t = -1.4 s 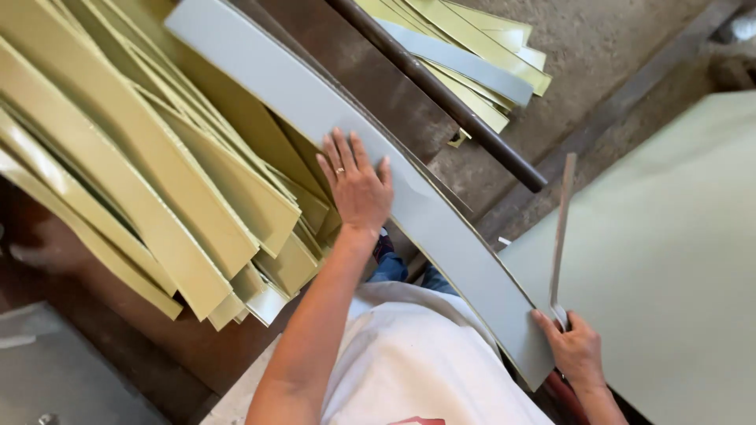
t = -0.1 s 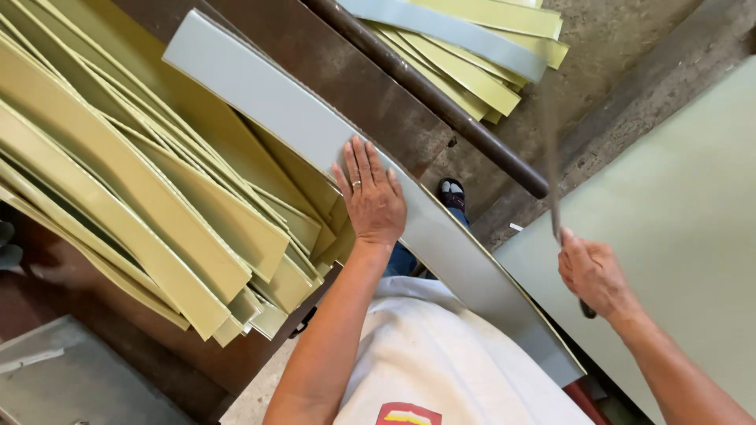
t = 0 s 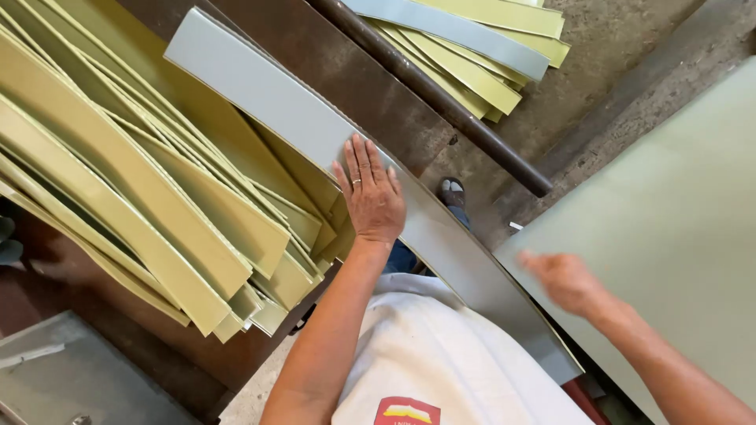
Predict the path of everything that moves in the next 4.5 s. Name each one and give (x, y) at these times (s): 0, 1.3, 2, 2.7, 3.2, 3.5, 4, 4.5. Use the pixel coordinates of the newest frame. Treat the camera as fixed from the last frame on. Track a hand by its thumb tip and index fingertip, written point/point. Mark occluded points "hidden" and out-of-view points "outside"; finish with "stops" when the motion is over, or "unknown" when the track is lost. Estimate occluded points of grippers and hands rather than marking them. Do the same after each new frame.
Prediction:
curved grey and yellow sheet-metal strip: (402, 203) (391, 199) (385, 196) (376, 186) (418, 216) (450, 263) (452, 266) (450, 260)
flat metal beater bar with black handle: (548, 189) (487, 163) (452, 148) (401, 154) (501, 199) (534, 247) (501, 207) (435, 202)
left hand: (393, 172)/(367, 143) (394, 197)/(334, 128) (369, 174)/(304, 105) (358, 160)/(284, 82) (384, 183)/(317, 110) (396, 199)/(333, 116) (403, 204)/(337, 123) (404, 203)/(338, 123)
right hand: (527, 258)/(533, 268) (504, 173)/(513, 204) (483, 168)/(493, 190) (438, 167)/(459, 183) (494, 276)/(525, 288) (539, 313)/(555, 331) (512, 244)/(531, 272) (496, 232)/(504, 257)

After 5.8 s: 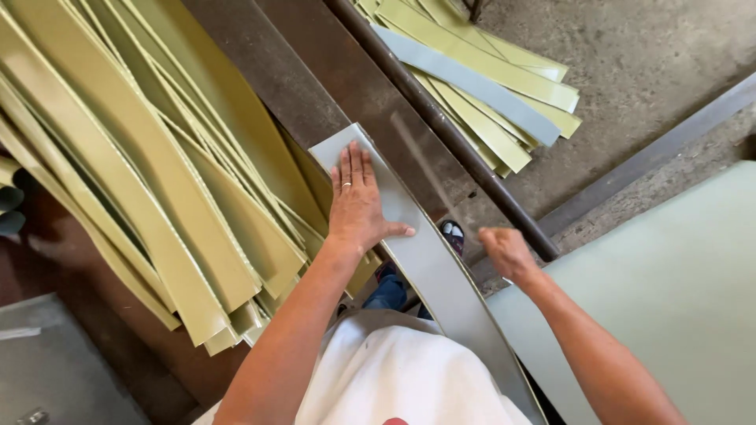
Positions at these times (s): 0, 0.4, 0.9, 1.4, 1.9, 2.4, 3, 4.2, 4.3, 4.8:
curved grey and yellow sheet-metal strip: (455, 301) (457, 297) (457, 295) (459, 293) (456, 285) (455, 286) (485, 304) (289, 91) (289, 89) (277, 82)
flat metal beater bar with black handle: (446, 195) (491, 134) (416, 185) (470, 122) (458, 130) (446, 138) (543, 254) (465, 202) (465, 202) (408, 185)
left hand: (415, 235)/(364, 147) (415, 233)/(362, 146) (415, 232)/(361, 146) (415, 232)/(360, 146) (417, 226)/(359, 147) (416, 228)/(361, 147) (427, 226)/(373, 173) (349, 163)/(356, 172) (370, 187)/(373, 195) (386, 207)/(380, 212)
right hand: (484, 225)/(492, 248) (496, 195)/(498, 221) (467, 209)/(474, 229) (482, 187)/(487, 213) (476, 198)/(483, 218) (476, 186)/(484, 212) (525, 325)/(548, 337) (500, 265)/(506, 269) (497, 263)/(504, 269) (454, 256)/(470, 267)

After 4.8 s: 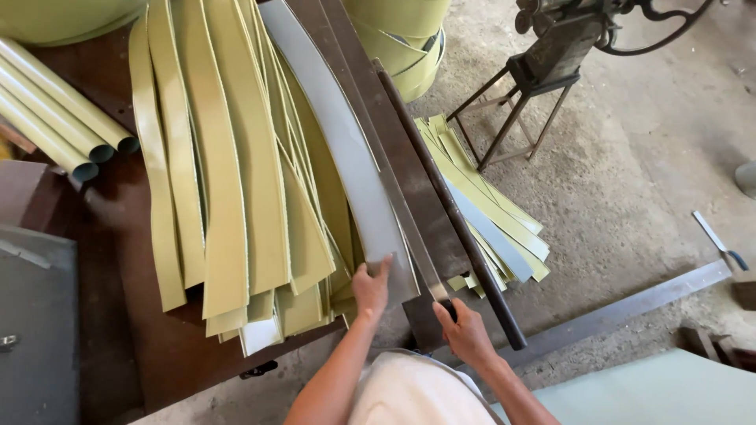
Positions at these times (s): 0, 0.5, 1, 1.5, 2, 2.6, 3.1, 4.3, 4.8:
curved grey and yellow sheet-metal strip: (348, 142) (349, 134) (356, 137) (355, 139) (364, 164) (379, 174) (379, 187) (373, 207) (372, 207)
flat metal beater bar with black handle: (416, 242) (416, 244) (438, 250) (457, 236) (437, 268) (442, 223) (461, 208) (414, 231) (453, 213)
left hand: (390, 257)/(378, 264) (387, 216)/(375, 231) (391, 218)/(377, 230) (391, 217)/(379, 232) (406, 251)/(394, 263) (421, 269)/(390, 226) (422, 279)/(392, 235) (398, 267)/(370, 210) (396, 267)/(368, 208)
right hand: (437, 309)/(446, 324) (436, 301)/(445, 313) (449, 309)/(459, 325) (455, 331)/(467, 345) (454, 328)/(467, 345) (457, 291)/(471, 308) (465, 300)/(472, 314) (423, 280)/(441, 295) (440, 294)/(459, 311)

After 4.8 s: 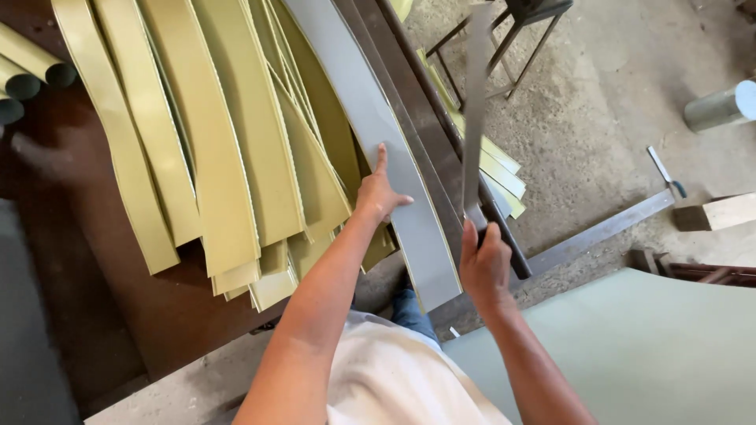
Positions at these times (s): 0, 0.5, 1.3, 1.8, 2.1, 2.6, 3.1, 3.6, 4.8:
curved grey and yellow sheet-metal strip: (380, 139) (390, 143) (397, 179) (399, 171) (395, 187) (401, 178) (403, 187) (411, 212) (407, 199)
flat metal beater bar with black handle: (472, 142) (444, 191) (424, 179) (451, 158) (423, 187) (476, 122) (474, 123) (422, 177) (407, 117)
left hand: (409, 202)/(375, 141) (419, 214)/(384, 156) (412, 209)/(376, 148) (410, 208)/(375, 148) (415, 214)/(381, 152) (402, 187)/(363, 125) (402, 193)/(364, 130) (406, 206)/(369, 145) (388, 163)/(352, 98)
right hand: (462, 225)/(476, 241) (458, 252)/(474, 264) (446, 226)/(461, 240) (457, 222)/(473, 235) (449, 236)/(465, 251) (463, 203)/(481, 218) (452, 201)/(464, 218) (444, 228)/(459, 240) (428, 169)/(446, 182)

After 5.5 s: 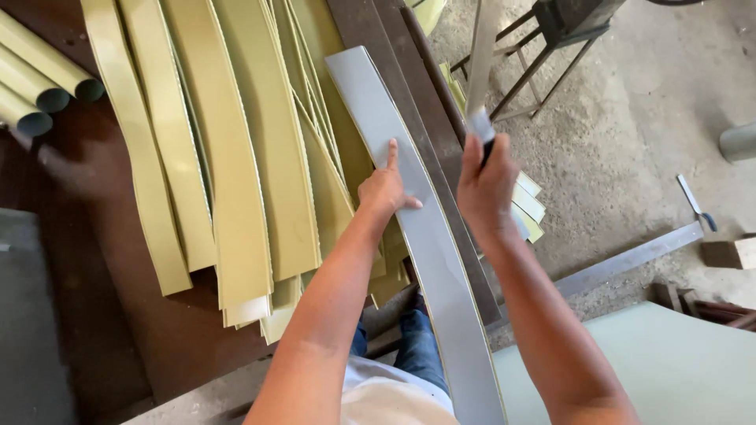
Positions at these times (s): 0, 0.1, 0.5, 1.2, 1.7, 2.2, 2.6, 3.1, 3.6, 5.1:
curved grey and yellow sheet-metal strip: (432, 242) (431, 242) (429, 244) (429, 237) (425, 244) (429, 247) (430, 253) (413, 207) (406, 200) (464, 195)
flat metal beater bar with black handle: (481, 59) (419, 117) (408, 94) (428, 100) (443, 159) (475, 196) (467, 209) (499, 223) (464, 251) (446, 241)
left hand: (417, 210)/(385, 139) (418, 209)/(383, 139) (414, 210)/(383, 139) (415, 215)/(386, 141) (413, 220)/(382, 147) (426, 253)/(397, 178) (423, 254)/(396, 179) (427, 254)/(398, 179) (422, 245)/(392, 172) (339, 329)/(312, 306)
right hand: (463, 143)/(474, 158) (436, 164)/(451, 173) (425, 149)/(443, 161) (434, 167)/(450, 181) (463, 212)/(480, 228) (479, 280)/(489, 295) (474, 293)/(486, 308) (494, 308)/(502, 329) (480, 310)/(491, 325) (521, 271)/(533, 277)

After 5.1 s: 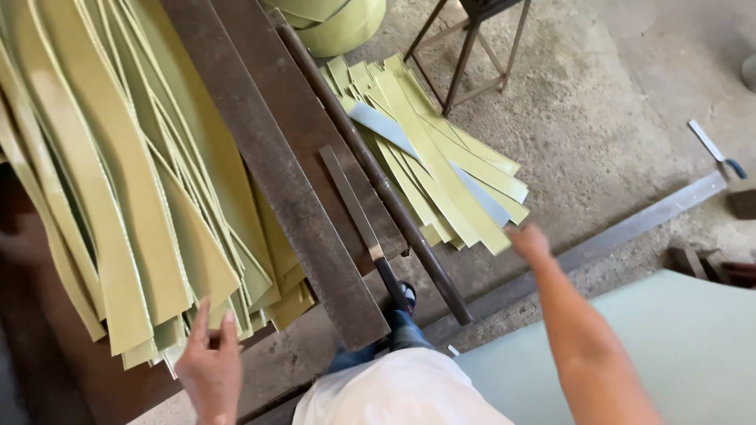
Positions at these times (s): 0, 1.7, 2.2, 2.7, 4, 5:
curved grey and yellow sheet-metal strip: (435, 159) (426, 190) (459, 173) stops
flat metal beater bar with black handle: (356, 213) hidden hidden hidden (419, 203) (443, 162)
curved grey and yellow sheet-metal strip: (413, 149) (413, 149) (421, 159) (450, 162) (466, 197) (466, 197)
curved yellow sheet-metal strip with grey underside: (85, 177) hidden hidden hidden (185, 122) (233, 87)
right hand: (507, 229)/(524, 234) (448, 225)/(455, 225) (446, 215)/(455, 197) (454, 216)/(454, 196) (428, 257)/(437, 254) (447, 218)/(462, 220)

